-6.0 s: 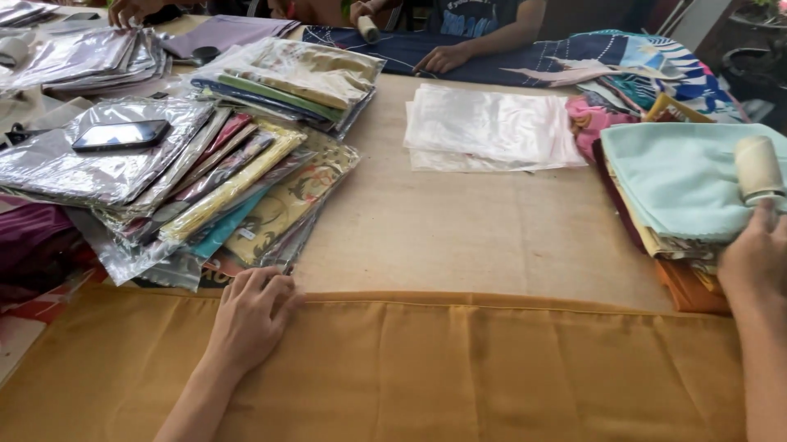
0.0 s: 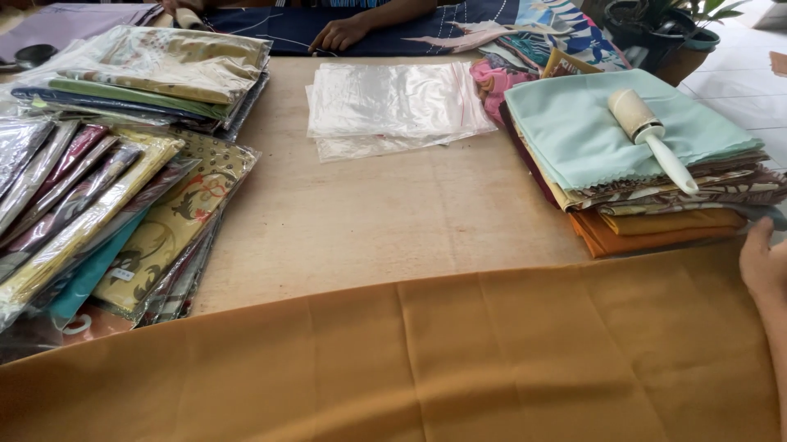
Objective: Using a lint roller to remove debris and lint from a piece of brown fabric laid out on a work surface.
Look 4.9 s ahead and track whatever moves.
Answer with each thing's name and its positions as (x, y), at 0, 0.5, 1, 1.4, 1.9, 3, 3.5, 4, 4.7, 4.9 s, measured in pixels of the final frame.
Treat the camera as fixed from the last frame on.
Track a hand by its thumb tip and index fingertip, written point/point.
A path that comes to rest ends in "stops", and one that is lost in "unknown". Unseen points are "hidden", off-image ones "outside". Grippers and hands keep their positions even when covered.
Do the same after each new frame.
white lint roller: (647, 133) (650, 125) (614, 200) outside (647, 302) outside outside outside outside outside
long mustard-brown fabric: (418, 362) (425, 379) stops
right hand: (763, 220)/(768, 214) (654, 151)/(677, 147) (675, 258)/(675, 238) outside (732, 364)/(720, 342) outside outside outside outside outside

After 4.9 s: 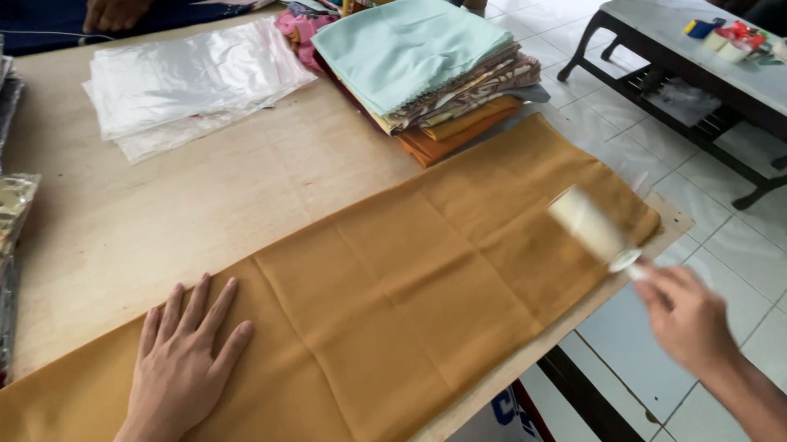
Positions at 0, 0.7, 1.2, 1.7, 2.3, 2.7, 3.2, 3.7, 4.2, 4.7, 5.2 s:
white lint roller: (599, 235) (626, 219) (558, 256) (657, 190) (490, 360) (593, 232) (533, 286) (550, 267) (415, 323) (449, 268) (519, 191)
left hand: (249, 331)/(227, 282) (250, 328)/(228, 281) (246, 331)/(225, 284) (248, 327)/(227, 280) (428, 425)/(412, 326) (334, 349)/(308, 295) (325, 344)/(303, 292) (315, 341)/(294, 296) (304, 338)/(284, 297) (293, 335)/(278, 295) (299, 332)/(282, 292)
right hand: (647, 285)/(643, 261) (659, 273)/(657, 260) (609, 307)/(608, 292) (685, 241)/(688, 229) (541, 405)/(533, 397) (628, 275)/(630, 270) (577, 348)/(571, 331) (581, 329)/(580, 307) (469, 374)/(461, 350) (492, 323)/(491, 303) (540, 235)/(540, 222)

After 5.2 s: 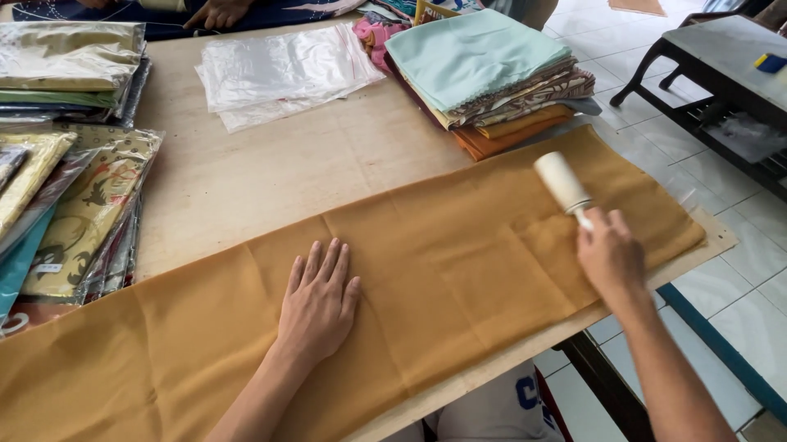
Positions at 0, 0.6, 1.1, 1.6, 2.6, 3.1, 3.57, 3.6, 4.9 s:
white lint roller: (566, 189) (428, 219) (596, 155) (430, 252) (162, 279) (85, 307) (276, 320) (278, 321) (106, 336)
left hand: (356, 281)/(344, 248) (356, 277)/(333, 242) (358, 276)/(332, 242) (423, 307)/(413, 331) (185, 348)/(180, 355) (71, 387)/(60, 406) (256, 367)/(240, 389) (265, 369)/(246, 389) (138, 402)/(82, 430)
right hand: (582, 233)/(583, 220) (464, 253)/(460, 239) (611, 190)/(612, 178) (462, 301)/(453, 280) (463, 178)/(466, 159) (424, 191)/(419, 167) (302, 263)/(271, 240) (318, 248)/(290, 222) (330, 229)/(302, 177)

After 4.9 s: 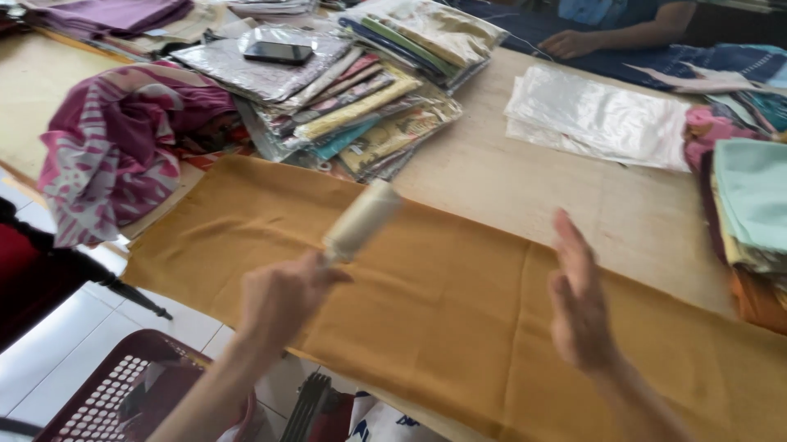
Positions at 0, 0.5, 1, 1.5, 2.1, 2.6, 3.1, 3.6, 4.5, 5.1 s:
white lint roller: (358, 227) (418, 328) (279, 269) (191, 234) (207, 268) (257, 259) (451, 398) (223, 266) (432, 311) (266, 187)
left hand: (342, 278)/(310, 267) (402, 361)/(366, 353) (252, 308)/(248, 298) (168, 278)/(166, 272) (177, 317)/(173, 310) (221, 317)/(218, 303) (403, 425)/(398, 406) (202, 313)/(186, 319) (391, 342)/(394, 327) (249, 214)/(244, 207)
right hand: (562, 278)/(563, 222) (609, 310)/(612, 264) (613, 307)/(619, 268) (604, 306)/(618, 267) (597, 304)/(612, 269) (569, 308)/(575, 256) (590, 334)/(599, 273) (613, 326)/(634, 284) (540, 335)/(546, 267) (603, 284)/(603, 247)

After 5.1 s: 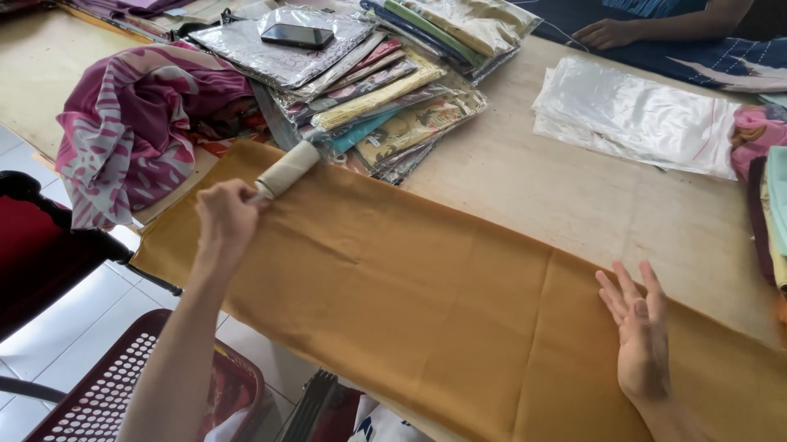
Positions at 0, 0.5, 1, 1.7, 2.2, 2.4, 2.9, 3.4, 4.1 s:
white lint roller: (283, 173) (261, 167) (505, 368) (163, 226) (487, 379) (456, 377) (135, 264) (476, 376) (165, 223)
left hand: (265, 200)/(260, 193) (243, 203)/(234, 196) (462, 399)/(450, 391) (165, 263)/(150, 265) (438, 418)/(427, 414) (418, 420)/(404, 416) (143, 296)/(128, 305) (424, 412)/(412, 416) (168, 251)/(160, 250)
right hand: (639, 303)/(640, 262) (632, 306)/(637, 264) (600, 374)/(586, 299) (642, 328)/(636, 273) (571, 418)/(546, 327) (582, 398)/(571, 313) (596, 358)/(591, 291) (559, 417)/(556, 325) (573, 378)/(571, 302)

